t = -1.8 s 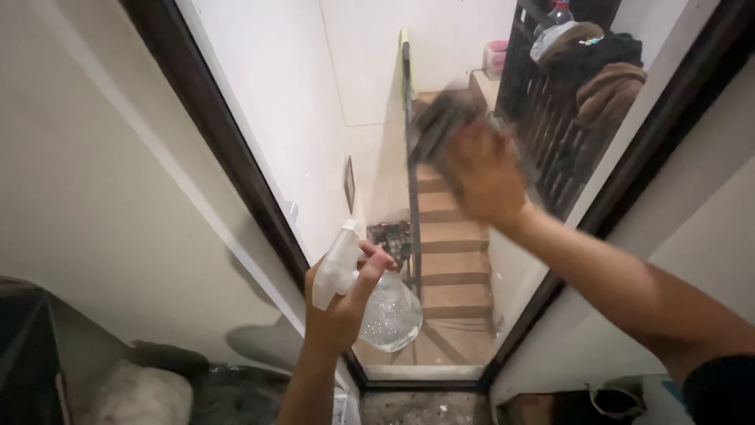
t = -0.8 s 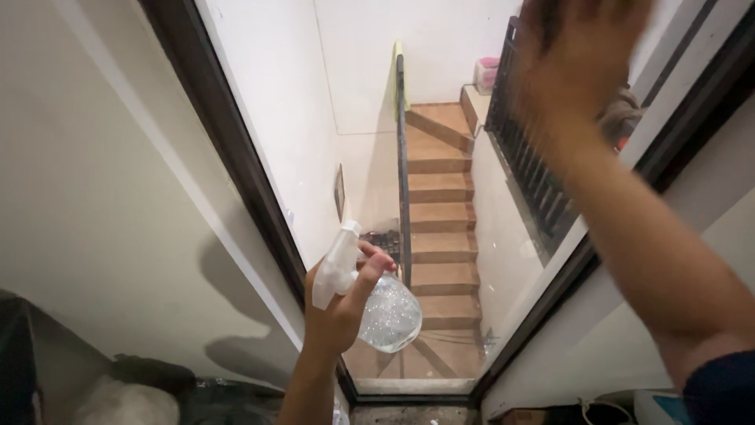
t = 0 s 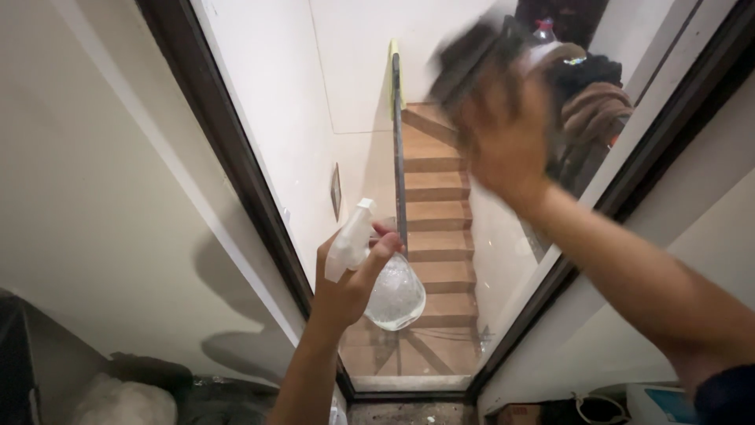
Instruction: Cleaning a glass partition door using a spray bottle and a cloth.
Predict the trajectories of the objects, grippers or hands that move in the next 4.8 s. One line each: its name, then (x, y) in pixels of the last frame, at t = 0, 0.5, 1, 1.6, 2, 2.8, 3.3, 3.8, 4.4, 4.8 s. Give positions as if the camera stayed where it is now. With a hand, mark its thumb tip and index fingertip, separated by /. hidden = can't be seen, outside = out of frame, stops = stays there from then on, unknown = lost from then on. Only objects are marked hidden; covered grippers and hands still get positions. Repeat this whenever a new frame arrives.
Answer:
clear spray bottle: (379, 275) (357, 243) (337, 248) (352, 291) (414, 325) (325, 305) (359, 306) (350, 305) (345, 302) (339, 296)
dark grey cleaning cloth: (486, 68) (612, 70) (571, 107) (563, 108) (549, 108) (564, 81) (417, 160) (625, 30) (480, 180) outside
left hand: (393, 240)/(394, 237) (383, 214)/(382, 210) (357, 216)/(352, 218) (365, 254)/(363, 257) (434, 293)/(430, 296) (330, 266)/(329, 267) (366, 267)/(365, 272) (362, 267)/(359, 268) (356, 268)/(355, 266) (348, 256)/(347, 255)
right hand: (464, 120)/(456, 78) (556, 126)/(577, 86) (543, 149)/(552, 118) (537, 158)/(547, 123) (524, 157)/(535, 125) (534, 133)/(552, 104) (430, 184)/(413, 163) (584, 52)/(613, 4) (482, 200)/(472, 184) outside

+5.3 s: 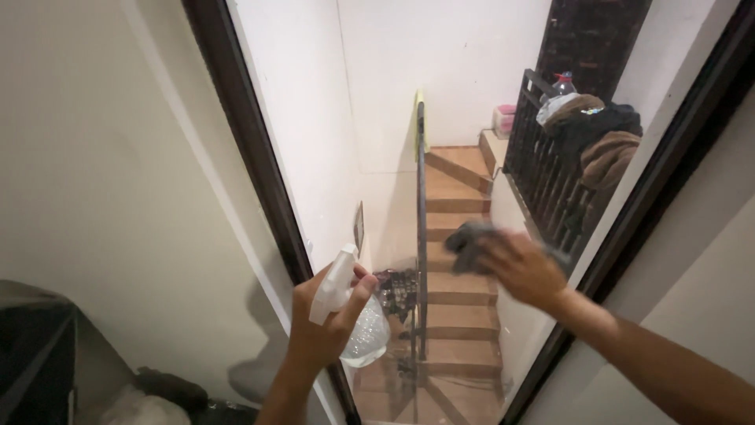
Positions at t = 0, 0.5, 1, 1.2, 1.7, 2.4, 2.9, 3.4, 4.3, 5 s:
clear spray bottle: (354, 314) (346, 282) (382, 313) (433, 345) (418, 385) (386, 356) (390, 351) (393, 353) (372, 354) (365, 352)
dark grey cleaning cloth: (484, 247) (503, 100) (606, 137) (623, 90) (602, 110) (597, 170) (588, 173) (589, 176) (477, 203) (511, 209)
left hand: (370, 278)/(367, 282) (370, 250)/(365, 253) (399, 279)/(399, 281) (447, 316)/(444, 320) (425, 350)/(427, 359) (393, 323)/(394, 327) (403, 321)/(399, 325) (405, 323)/(402, 326) (379, 323)/(378, 326) (372, 320)/(370, 324)
right hand: (488, 264)/(468, 248) (484, 156)/(488, 118) (570, 181)/(592, 151) (609, 124)/(633, 73) (586, 146)/(605, 105) (554, 208)/(591, 170) (549, 211)/(585, 171) (549, 215)/(584, 176) (448, 232)/(464, 206) (492, 237)/(496, 204)

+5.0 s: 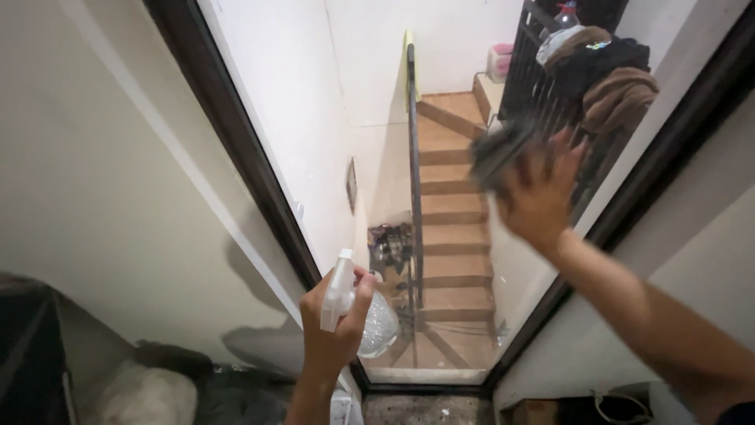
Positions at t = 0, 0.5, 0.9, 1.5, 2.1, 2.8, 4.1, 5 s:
clear spray bottle: (362, 311) (342, 302) (337, 306) (333, 307) (324, 282) (278, 282) (334, 295) (456, 332)
dark grey cleaning cloth: (514, 153) (356, 86) (455, 220) outside (574, 113) (559, 139) (596, 76) (601, 81)
left hand: (368, 278)/(367, 282) (347, 269)/(345, 269) (343, 274)/(342, 276) (341, 269)/(341, 272) (340, 249)/(343, 257) (284, 243)/(284, 245) (335, 253)/(335, 261) (466, 304)/(465, 307)
right hand: (492, 185)/(498, 149) (384, 125)/(370, 85) (468, 234)/(446, 225) (413, 49)/outside (552, 166)/(568, 128) (534, 175)/(553, 147) (570, 135)/(601, 87) (562, 121)/(617, 58)

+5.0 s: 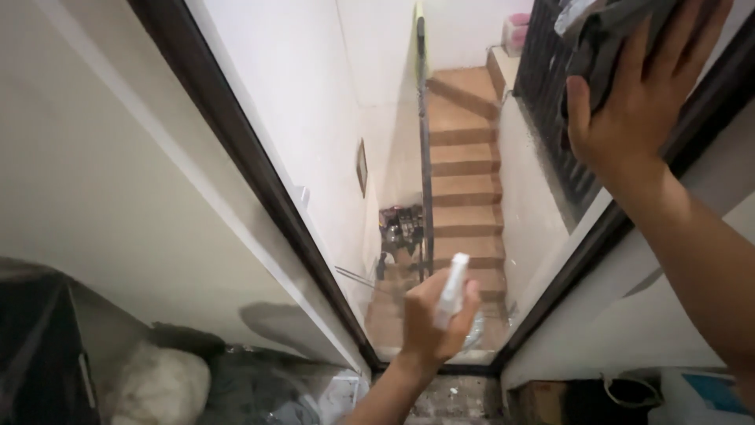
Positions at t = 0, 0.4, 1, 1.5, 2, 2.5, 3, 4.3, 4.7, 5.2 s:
clear spray bottle: (460, 309) (435, 319) (393, 315) (339, 329) (348, 303) (351, 286) (350, 283) (387, 281) (399, 284) (429, 288)
dark grey cleaning cloth: (619, 41) (613, 43) (622, 83) (369, 185) (560, 142) (328, 158) (600, 99) hidden (561, 209) (677, 8)
left hand: (470, 281)/(469, 284) (446, 292)/(447, 300) (397, 285)/(398, 291) (335, 296)/(334, 298) (349, 270)/(348, 273) (352, 252)/(352, 254) (354, 250)/(356, 254) (392, 247)/(392, 247) (407, 249)/(406, 252) (440, 258)/(441, 264)
right hand: (576, 87)/(638, 13) (578, 92)/(640, 15) (571, 138)/(611, 87) (378, 213)/(369, 192) (524, 179)/(548, 148) (342, 178)/(303, 159) (557, 142)/(591, 100) unknown

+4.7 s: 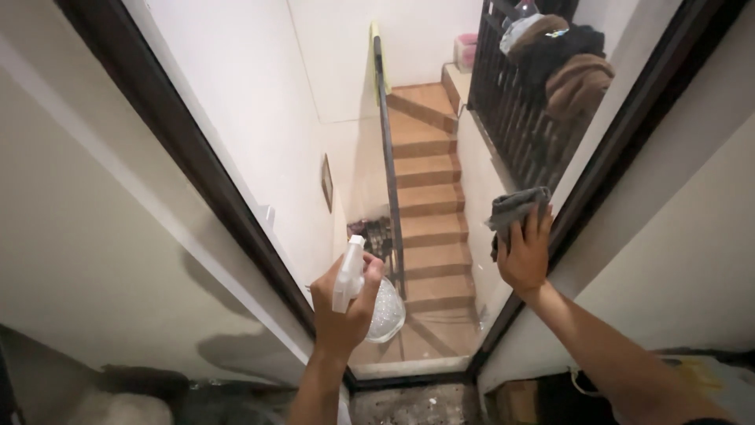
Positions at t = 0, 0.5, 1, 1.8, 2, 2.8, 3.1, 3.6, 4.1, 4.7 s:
clear spray bottle: (370, 295) (401, 298) (367, 300) (411, 337) (371, 333) (342, 338) (384, 344) (393, 353) (338, 331) (332, 333)
dark grey cleaning cloth: (519, 213) (597, 30) (593, 34) (579, 40) (581, 44) (570, 52) (568, 57) (561, 64) (570, 73) (462, 190)
left hand: (377, 260)/(376, 263) (410, 267)/(411, 272) (373, 275)/(374, 275) (418, 307)/(420, 316) (378, 302)/(380, 312) (349, 309)/(354, 320) (392, 314)/(393, 329) (397, 319)/(402, 328) (337, 299)/(339, 300) (333, 301)/(338, 302)
right hand: (501, 232)/(516, 207) (593, 32)/outside (600, 38)/(594, 5) (581, 47)/(579, 11) (584, 46)/(579, 21) (577, 56)/(572, 32) (574, 60)/(571, 39) (570, 64)/(563, 43) (543, 117)/(572, 65) (440, 211)/(461, 187)

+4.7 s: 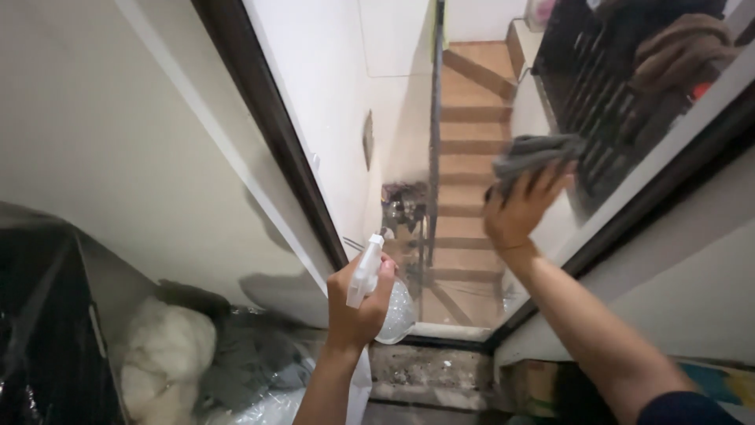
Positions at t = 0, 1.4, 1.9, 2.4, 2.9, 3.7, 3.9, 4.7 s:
clear spray bottle: (382, 294) (390, 278) (391, 278) (409, 269) (376, 263) (405, 263) (416, 267) (498, 321)
dark grey cleaning cloth: (533, 162) outside (437, 206) outside (371, 130) outside outside outside
left hand: (387, 262)/(391, 265) (394, 242)/(398, 240) (394, 243)/(399, 242) (413, 236)/(418, 241) (376, 231)/(384, 233) (407, 230)/(413, 232) (420, 235)/(425, 237) (516, 313)/(511, 309)
right hand: (503, 183)/(534, 158) (520, 48)/outside (454, 220)/(425, 206) (655, 26)/outside (377, 145)/(343, 137) outside unknown

